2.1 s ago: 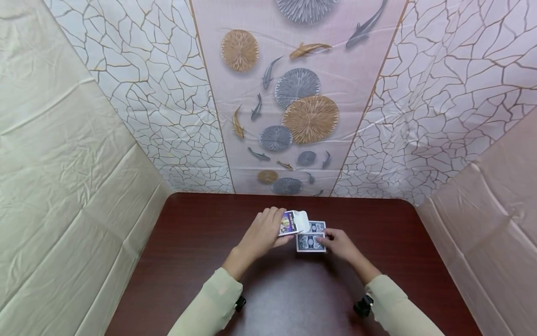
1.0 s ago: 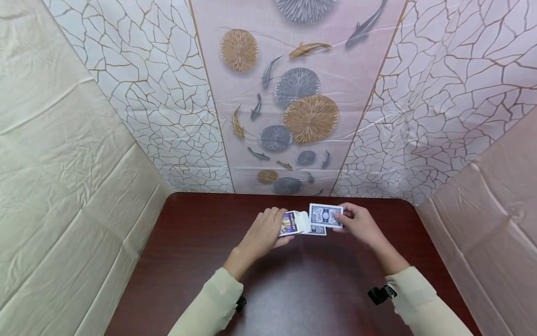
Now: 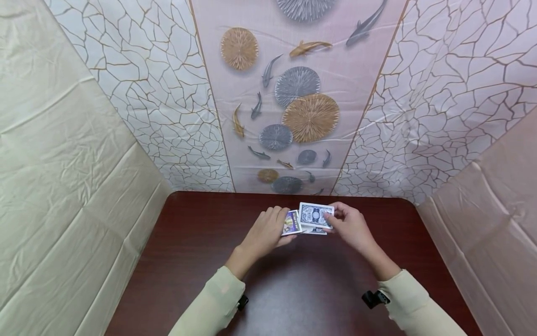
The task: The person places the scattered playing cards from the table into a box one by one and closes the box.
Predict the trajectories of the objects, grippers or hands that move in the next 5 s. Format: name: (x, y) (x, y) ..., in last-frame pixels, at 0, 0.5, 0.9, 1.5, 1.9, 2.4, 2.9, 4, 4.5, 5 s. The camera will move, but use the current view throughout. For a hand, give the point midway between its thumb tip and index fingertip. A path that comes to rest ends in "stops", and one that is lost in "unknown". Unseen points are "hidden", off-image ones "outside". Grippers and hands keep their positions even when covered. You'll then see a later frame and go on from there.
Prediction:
blue-backed playing card: (316, 216) (316, 220) (312, 222) (308, 223) (305, 225) (303, 223) hidden hidden hidden hidden
right hand: (329, 213) (327, 217) (322, 218) (318, 218) (314, 221) (310, 223) (313, 215) (322, 215) (321, 221) (321, 226)

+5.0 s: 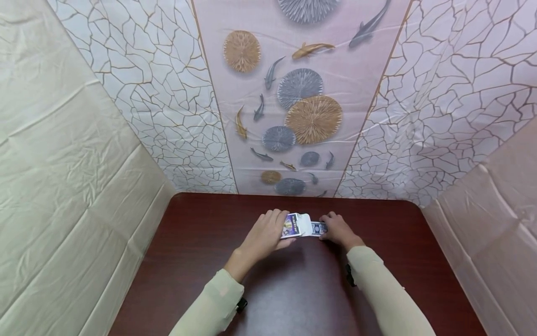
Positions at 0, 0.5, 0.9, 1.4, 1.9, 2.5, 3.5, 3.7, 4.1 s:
blue-backed playing card: (315, 229) (315, 230) (318, 233) (322, 229) (323, 230) (329, 223) (320, 219) (319, 219) (317, 222)
right hand: (324, 229) (326, 230) (329, 228) (331, 228) (334, 226) (340, 219) (333, 215) stops

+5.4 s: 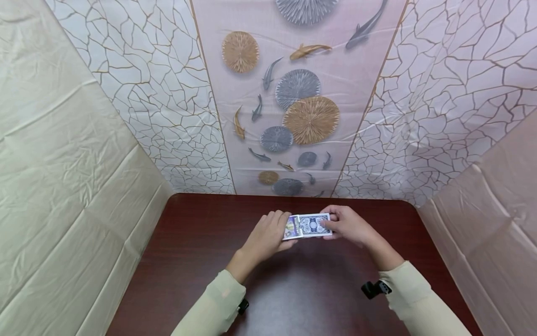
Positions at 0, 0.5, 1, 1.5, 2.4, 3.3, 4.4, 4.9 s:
blue-backed playing card: (314, 225) (311, 226) (307, 225) (303, 226) hidden hidden hidden hidden
right hand: (323, 220) (319, 219) (318, 222) (311, 225) (314, 221) (309, 211) (308, 209) (305, 209)

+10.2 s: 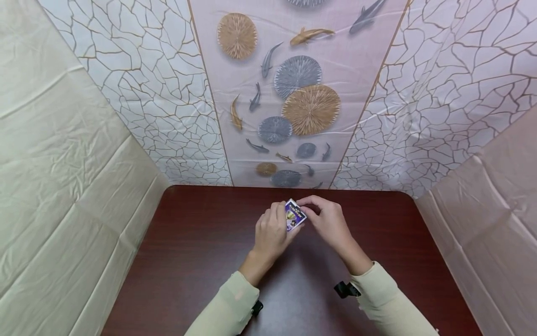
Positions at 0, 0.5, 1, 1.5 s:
purple and white card box: (292, 217) (289, 217) (287, 224) (283, 228)
left hand: (299, 214) (297, 214) (294, 221) (289, 227)
right hand: (304, 205) (308, 208) (304, 214) (317, 218)

